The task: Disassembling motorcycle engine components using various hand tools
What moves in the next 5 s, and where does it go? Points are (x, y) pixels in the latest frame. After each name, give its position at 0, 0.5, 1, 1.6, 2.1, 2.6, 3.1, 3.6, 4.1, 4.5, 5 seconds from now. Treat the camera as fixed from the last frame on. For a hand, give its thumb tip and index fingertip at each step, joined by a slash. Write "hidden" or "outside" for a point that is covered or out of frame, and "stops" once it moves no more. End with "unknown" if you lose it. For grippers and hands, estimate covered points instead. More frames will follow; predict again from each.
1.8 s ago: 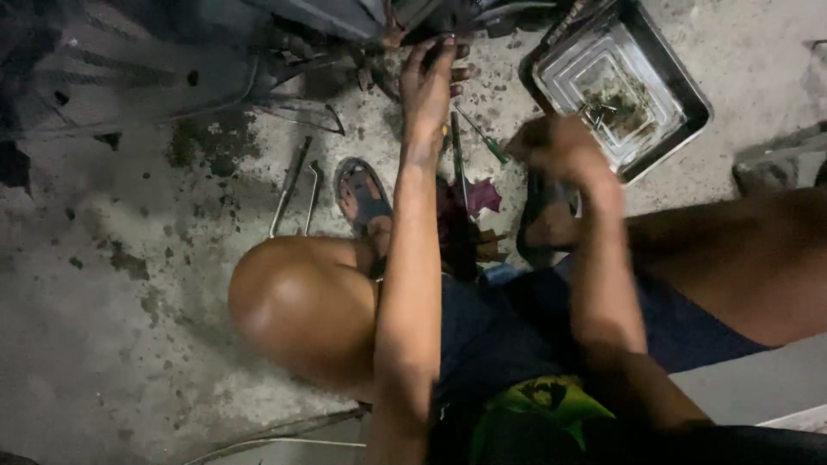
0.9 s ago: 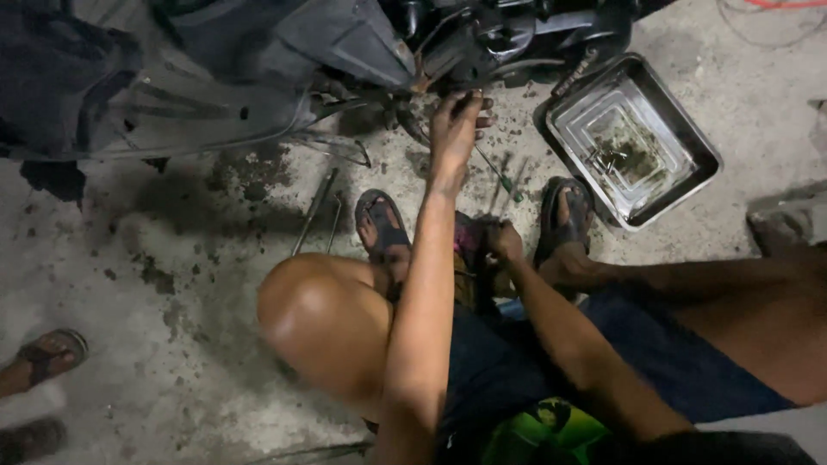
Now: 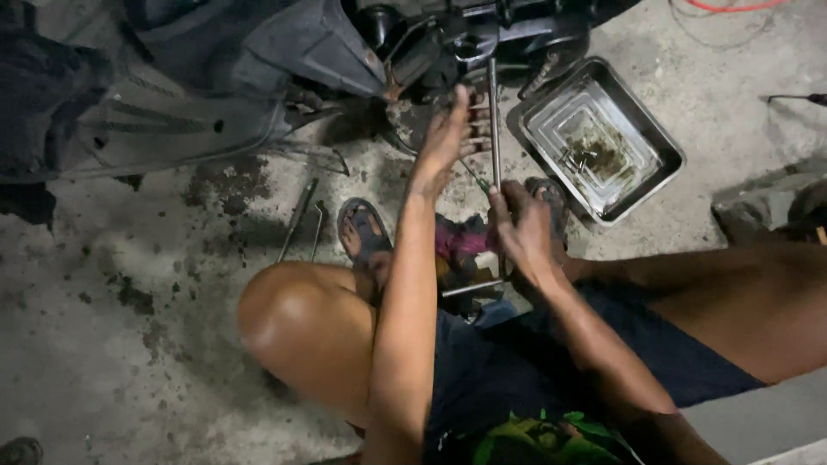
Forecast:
T-handle socket wrench: (496, 174) (486, 153) (486, 152) (490, 152) (483, 155) (485, 153) stops
left hand: (461, 94)/(477, 99) (480, 90)/(490, 95) (478, 86)/(492, 89) (487, 110)/(493, 118) (485, 106)/(486, 115) (478, 105)/(489, 114) (476, 111)/(494, 116) (478, 102)/(491, 112) (483, 96)/(497, 104) (481, 93)/(489, 112) (480, 98)/(499, 102)
right hand: (492, 194)/(494, 190) (485, 162)/(484, 175) (482, 155)/(476, 163) (582, 196)/(531, 196) (516, 252)/(513, 262) (497, 271)/(510, 243) (521, 245)/(515, 237) (499, 253)/(498, 275) (534, 234)/(517, 240) (514, 275)/(537, 261) (534, 238)/(510, 235)

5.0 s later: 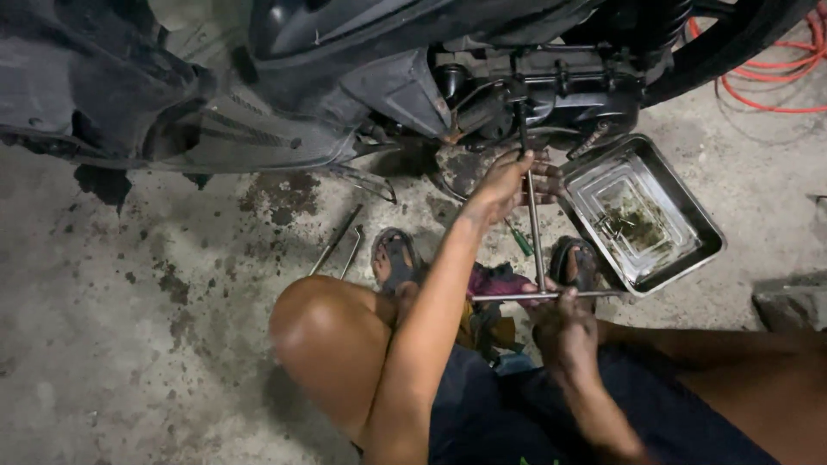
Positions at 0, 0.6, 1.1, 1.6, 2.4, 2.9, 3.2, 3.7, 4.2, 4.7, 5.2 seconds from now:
left hand: (528, 153)/(545, 160) (539, 157)/(539, 155) (527, 171)/(534, 164) (537, 174)/(537, 169) (537, 177)/(539, 173) (543, 173)/(521, 169) (548, 169)/(516, 167) (524, 163)/(537, 172) (529, 167)/(539, 168) (532, 174)/(533, 167) (538, 169)/(533, 168)
right hand: (565, 289)/(541, 282) (548, 290)/(538, 309) (549, 296)/(547, 306) (605, 306)/(567, 270) (557, 302)/(539, 301) (574, 298)/(535, 314) (551, 279)/(526, 280) (545, 308)/(534, 304) (548, 288)/(536, 295) (544, 282)/(531, 308) (534, 311)/(612, 294)

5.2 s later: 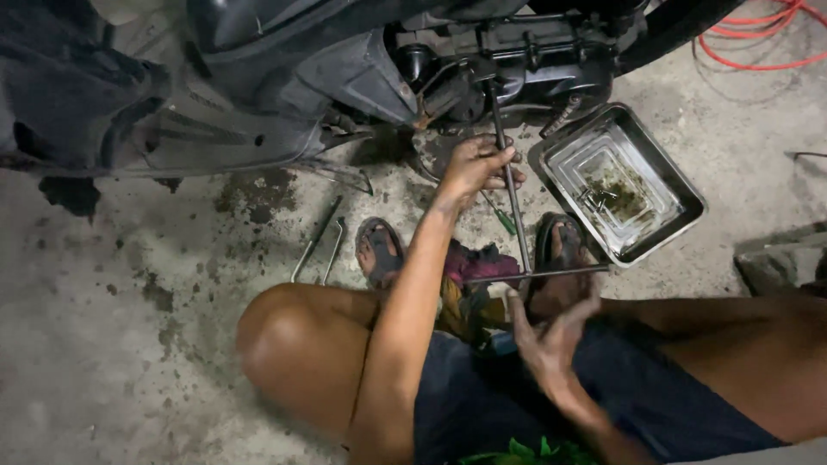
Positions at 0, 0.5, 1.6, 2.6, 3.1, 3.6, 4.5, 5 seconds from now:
T-handle socket wrench: (509, 178) (510, 179) (516, 181) (498, 182) (500, 176) (498, 185) (487, 217) (479, 206)
left hand: (512, 153)/(507, 152) (519, 147)/(511, 141) (519, 137)/(513, 133) (512, 129)/(503, 124) (496, 130)/(502, 138) (504, 132)/(513, 137) (487, 180)/(487, 190) (489, 180)/(490, 189)
right hand: (517, 299)/(593, 276) (530, 253)/(522, 244) (591, 276)/(514, 302) (543, 294)/(567, 270) (530, 244)/(518, 245) (509, 275)/(517, 256) (558, 158)/(565, 121) (501, 95)/(496, 64)

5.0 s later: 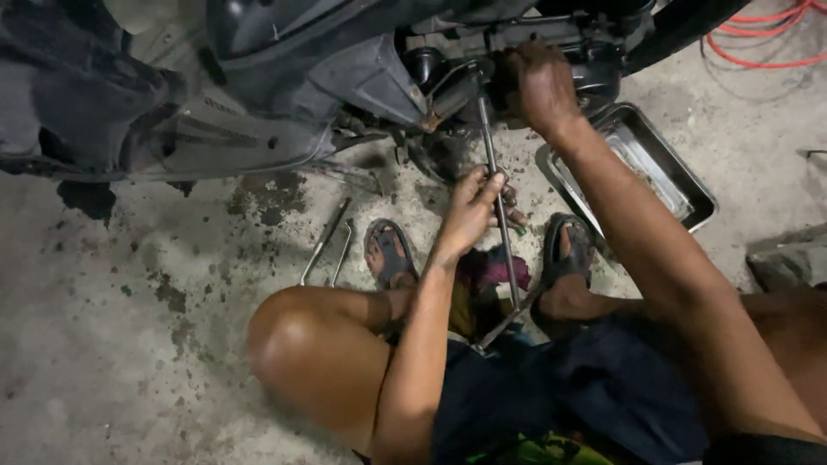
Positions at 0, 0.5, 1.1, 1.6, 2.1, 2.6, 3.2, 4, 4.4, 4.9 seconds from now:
T-handle socket wrench: (498, 200) (505, 204) (558, 188) (525, 219) (518, 224) (505, 237) (494, 246) stops
folding rubber footpeg: (454, 98) (454, 98) (454, 102) (454, 105) (440, 142) (449, 148) (437, 148) stops
left hand: (503, 176)/(503, 185) (508, 177)/(509, 184) (512, 117)/(477, 75) (486, 102)/(478, 84) (449, 180)/(456, 164) (465, 165)/(439, 162) (396, 184)/(410, 186) (497, 224)/(490, 223) (502, 193)/(497, 193) (481, 128)/(488, 127)
right hand: (514, 92)/(510, 61) (526, 78)/(526, 62) (554, 228)/(550, 250) (526, 236)/(521, 254) (514, 242)/(519, 253) (509, 259)/(517, 266) (683, 217)/(688, 205) (625, 199)/(632, 204) (669, 165)/(668, 170) unknown

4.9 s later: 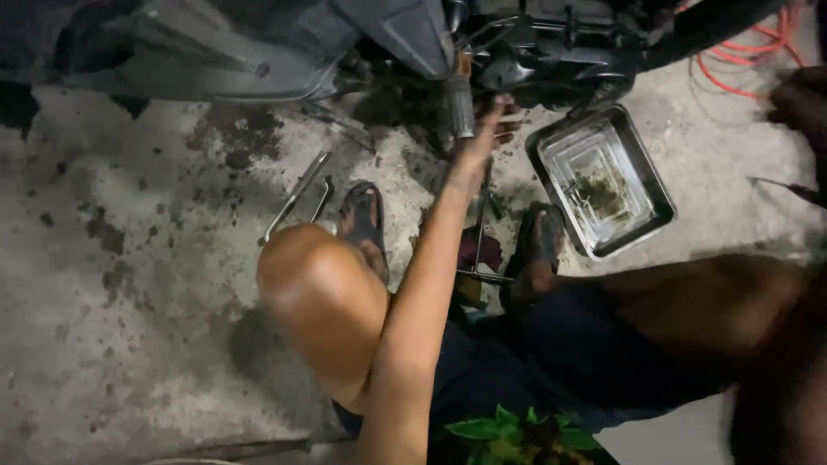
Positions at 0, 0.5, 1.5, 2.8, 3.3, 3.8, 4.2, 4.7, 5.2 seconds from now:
T-handle socket wrench: (482, 220) (482, 220) (482, 220) (482, 220) (482, 220) (482, 220) (482, 220) (480, 210) (487, 197)
left hand: (503, 96)/(506, 98) (459, 93)/(464, 96) (459, 93)/(461, 86) (443, 98)/(450, 97) (442, 102)/(449, 108) (446, 100)/(451, 100) (443, 107)/(446, 105) (497, 125)/(490, 132) (492, 133)/(492, 140)

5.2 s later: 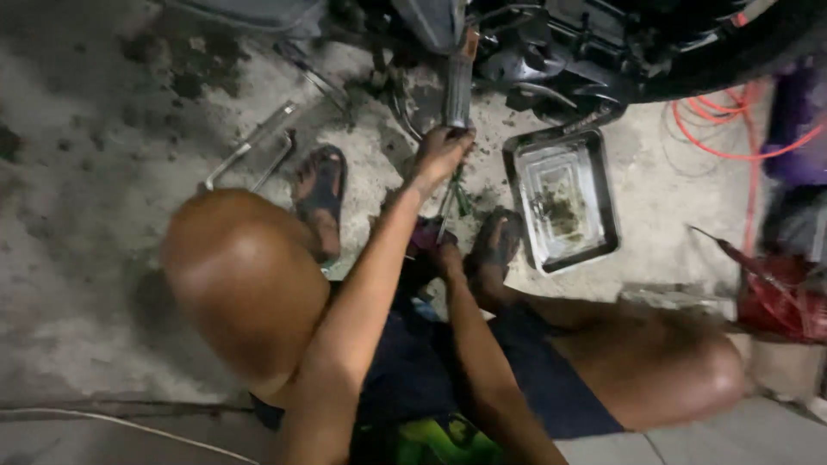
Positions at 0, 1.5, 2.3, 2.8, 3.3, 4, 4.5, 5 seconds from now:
T-handle socket wrench: (450, 196) (530, 232) (529, 221) (478, 217) (490, 213) (521, 228) (511, 245) (506, 216)
left hand: (471, 133)/(468, 140) (471, 109)/(478, 104) (468, 101)/(473, 119) (474, 109)/(463, 141) (483, 114)/(472, 127) (476, 132)/(464, 140) (474, 135)/(464, 143) (477, 131)/(458, 134)
right hand: (433, 252)/(440, 246) (454, 251)/(449, 245) (459, 238)/(441, 251) (442, 224)/(450, 213) (445, 199)/(450, 209) (447, 177)/(444, 182) (460, 192)/(452, 179) (434, 197)/(446, 174)

